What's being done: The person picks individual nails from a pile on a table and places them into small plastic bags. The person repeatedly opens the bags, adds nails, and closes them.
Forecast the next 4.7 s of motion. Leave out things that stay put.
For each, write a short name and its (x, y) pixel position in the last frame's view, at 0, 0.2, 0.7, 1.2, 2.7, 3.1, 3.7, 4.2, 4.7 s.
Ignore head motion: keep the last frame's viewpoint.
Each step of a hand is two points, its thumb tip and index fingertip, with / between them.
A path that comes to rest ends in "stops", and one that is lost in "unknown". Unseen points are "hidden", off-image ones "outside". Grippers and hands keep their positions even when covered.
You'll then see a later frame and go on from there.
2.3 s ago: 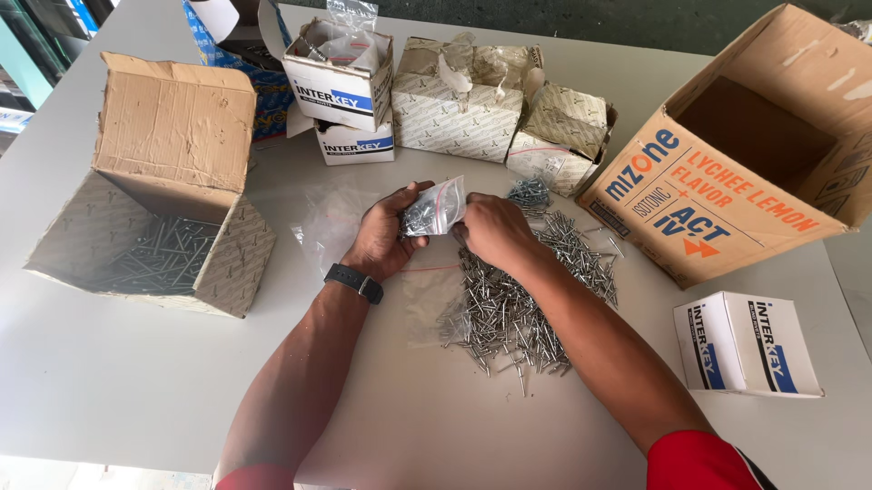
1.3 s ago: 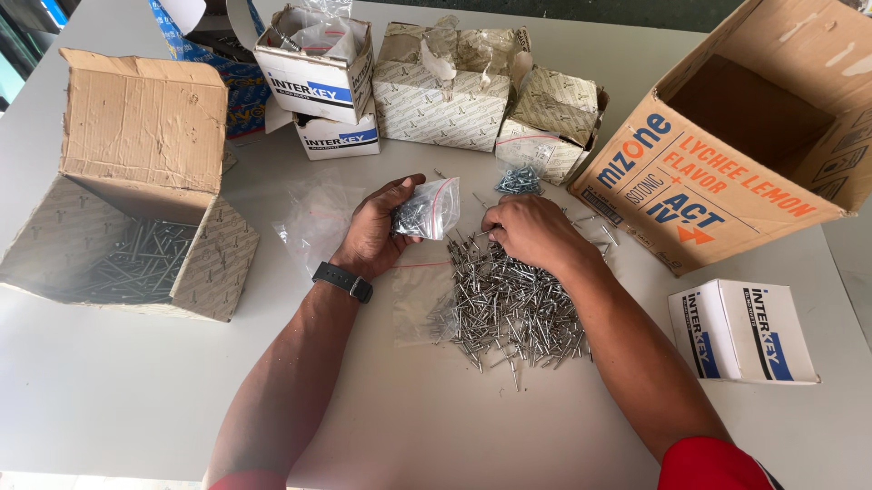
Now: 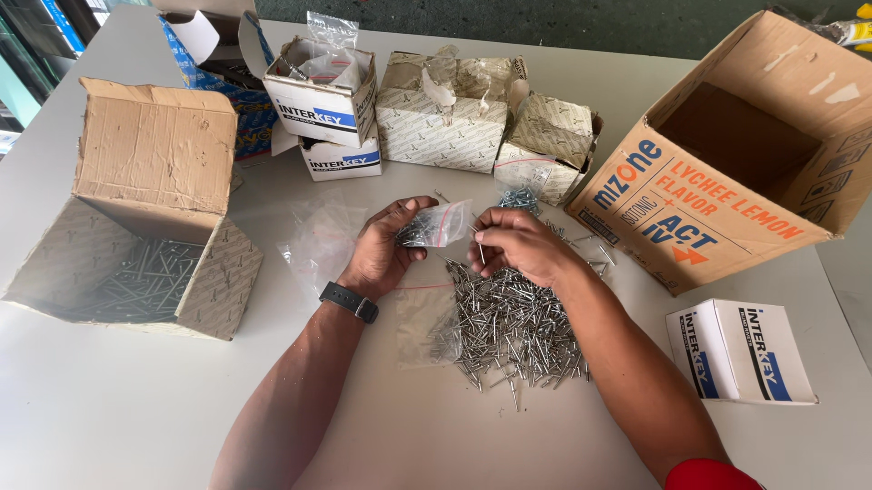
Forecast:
small clear zip bag of nails: (433, 226) (434, 226) (432, 228) (433, 227) (430, 231) (441, 227) (459, 247) (426, 229) (429, 229)
left hand: (418, 199)/(431, 201) (416, 200)/(430, 201) (416, 201)/(430, 202) (416, 202)/(430, 202) (411, 203)/(429, 203) (426, 215)/(431, 203) (468, 278)/(468, 214) (461, 236)/(440, 215) (440, 240)/(435, 204)
right hand: (477, 238)/(472, 241) (460, 240)/(461, 250) (473, 264)/(477, 262) (487, 230)/(488, 240) (482, 262)/(486, 263) (481, 263)/(483, 262) (468, 239)/(462, 243) (483, 245)/(468, 236) (475, 279)/(482, 284)

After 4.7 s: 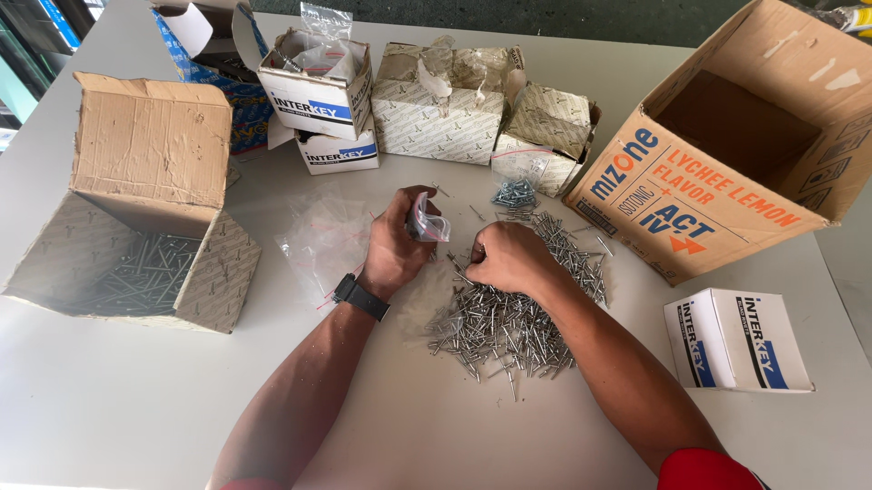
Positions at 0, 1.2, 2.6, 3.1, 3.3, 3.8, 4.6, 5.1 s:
small clear zip bag of nails: (426, 220) (432, 223) (438, 225) (462, 236) (461, 236) (458, 238) (440, 225) (448, 226)
empty clear zip bag with red strip: (425, 305) (425, 305) (425, 305) (452, 318) stops
handful of silver nails: hidden hidden (486, 246) (494, 206) (485, 218) (467, 230) hidden hidden
left hand: (437, 231)/(431, 195) (462, 242)/(439, 195) (465, 245)/(445, 199) (486, 255)/(461, 208) (485, 258)/(462, 214) (487, 260)/(464, 216) (469, 252)/(456, 210) (459, 245)/(456, 214)
right hand: (473, 270)/(480, 275) (457, 263)/(470, 264) (480, 233)/(480, 237) (515, 184)/(496, 167) (504, 188)/(487, 170) (470, 213)/(462, 159) (453, 227)/(454, 222) (509, 234)/(505, 232)

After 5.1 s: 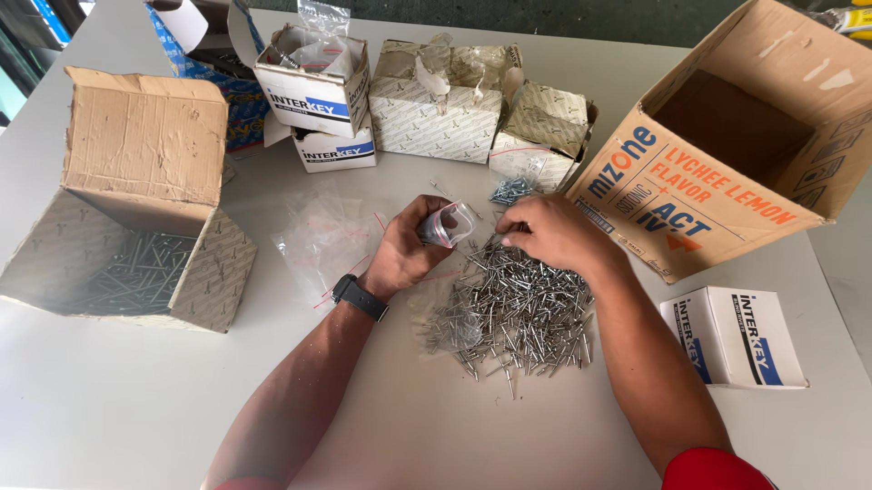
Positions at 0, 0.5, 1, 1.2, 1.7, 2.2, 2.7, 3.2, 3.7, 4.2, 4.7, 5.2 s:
small clear zip bag of nails: (444, 226) (448, 226) (443, 224) (444, 225) (446, 226) (443, 227) (445, 225) (446, 226) (444, 225) (445, 225) (446, 227) (421, 221)
handful of silver nails: hidden hidden (495, 247) (496, 248) (491, 238) (493, 233) (495, 227) hidden hidden hidden (518, 233) hidden
left hand: (456, 245)/(453, 214) (465, 247)/(456, 215) (464, 244)/(453, 214) (464, 243)/(453, 215) (462, 243)/(453, 216) (464, 244)/(453, 214) (465, 244)/(453, 216) (464, 244)/(454, 217) (463, 243)/(453, 216) (463, 246)/(454, 218) (464, 245)/(454, 217) (441, 223)/(435, 203)
right hand: (506, 234)/(502, 232) (489, 250)/(489, 251) (492, 234)/(494, 232) (493, 238)/(494, 233) (502, 239)/(497, 235) (487, 251)/(486, 251) (496, 216)/(491, 220) (478, 242)/(476, 241) (498, 236)/(489, 226) (491, 251)/(489, 251) (510, 224)/(506, 220) (471, 215)/(468, 210)

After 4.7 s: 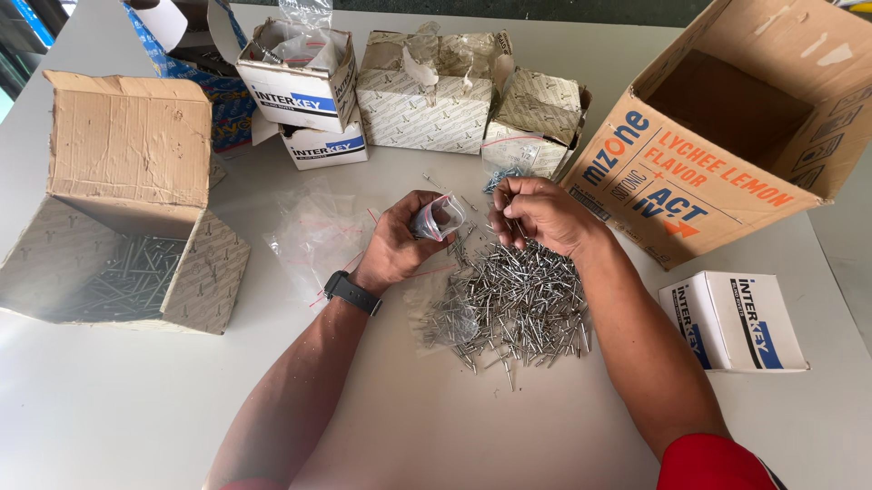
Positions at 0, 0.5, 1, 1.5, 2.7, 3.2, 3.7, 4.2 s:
small clear zip bag of nails: (439, 219) (414, 215) (412, 216) (419, 219) (425, 220) (426, 219) (426, 221) (435, 225)
handful of silver nails: (512, 223) hidden hidden hidden (480, 208) hidden hidden hidden
left hand: (458, 237)/(447, 209) (434, 216)/(427, 195) (426, 214)/(421, 193) (432, 223)/(432, 199) (441, 226)/(441, 199) (445, 230)/(444, 200) (442, 230)/(441, 199) (456, 240)/(450, 207)
right hand: (504, 215)/(500, 210) (466, 207)/(462, 201) (470, 206)/(467, 208) (449, 224)/(444, 222) (485, 211)/(483, 205) (467, 241)/(477, 243) (460, 255)/(466, 256) (467, 252)/(474, 251)

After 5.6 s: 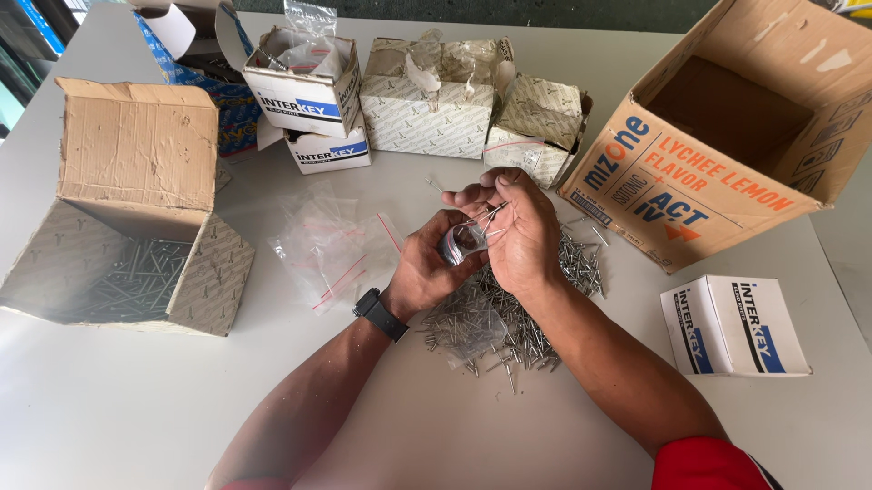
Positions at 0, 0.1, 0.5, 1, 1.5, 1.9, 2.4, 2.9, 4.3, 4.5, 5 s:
small clear zip bag of nails: (462, 244) (462, 243) (461, 244) (461, 244) (457, 240) (452, 237) (449, 233) (469, 205) (452, 227) (453, 228) (459, 233)
left hand: (486, 255)/(471, 233) (485, 255)/(469, 234) (488, 254)/(471, 236) (489, 256)/(474, 228) (483, 256)/(469, 223) (483, 255)/(469, 222) (472, 253)/(458, 206) (477, 244)/(471, 214) (429, 194)/(396, 165) (484, 270)/(454, 183) (474, 263)/(468, 203)
right hand: (504, 175)/(491, 175) (504, 172)/(490, 173) (496, 174)/(479, 167) (480, 206)/(471, 165) (482, 212)/(460, 174) (477, 219)/(449, 189) (473, 231)/(465, 232) (495, 185)/(497, 179) (482, 225)/(485, 216) (479, 229)/(482, 218) (493, 243)/(497, 241)

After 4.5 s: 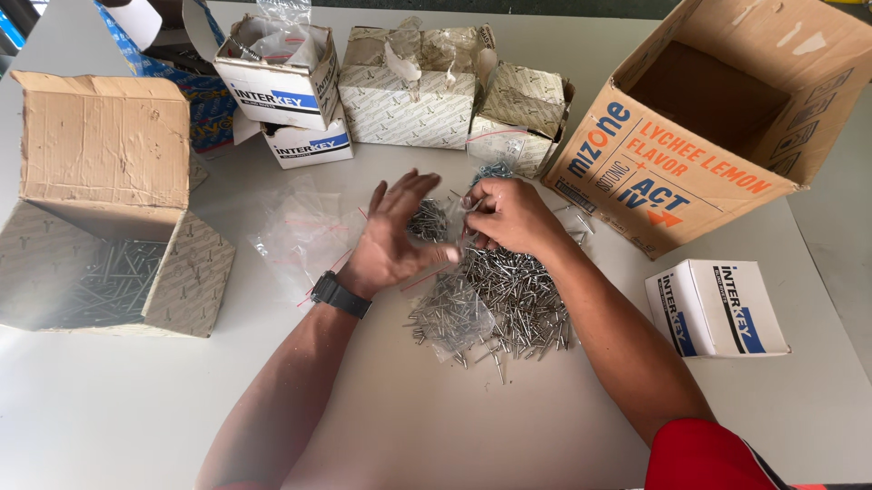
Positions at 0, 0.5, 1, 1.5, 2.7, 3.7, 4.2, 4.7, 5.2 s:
single silver nail: hidden hidden hidden hidden hidden hidden hidden (473, 204) (453, 221)
left hand: (470, 263)/(438, 176) (460, 256)/(453, 196) (459, 254)/(460, 206) (456, 251)/(456, 206) (462, 248)/(453, 203) (455, 235)/(444, 194) (456, 235)/(446, 193) (459, 242)/(451, 203) (459, 243)/(450, 198)
right hand: (465, 222)/(467, 211) (479, 235)/(483, 234) (490, 230)/(493, 227) (500, 245)/(504, 244) (478, 225)/(482, 231) (485, 246)/(480, 247) (487, 236)/(484, 241) (467, 213)/(466, 207) (468, 221)/(462, 215)

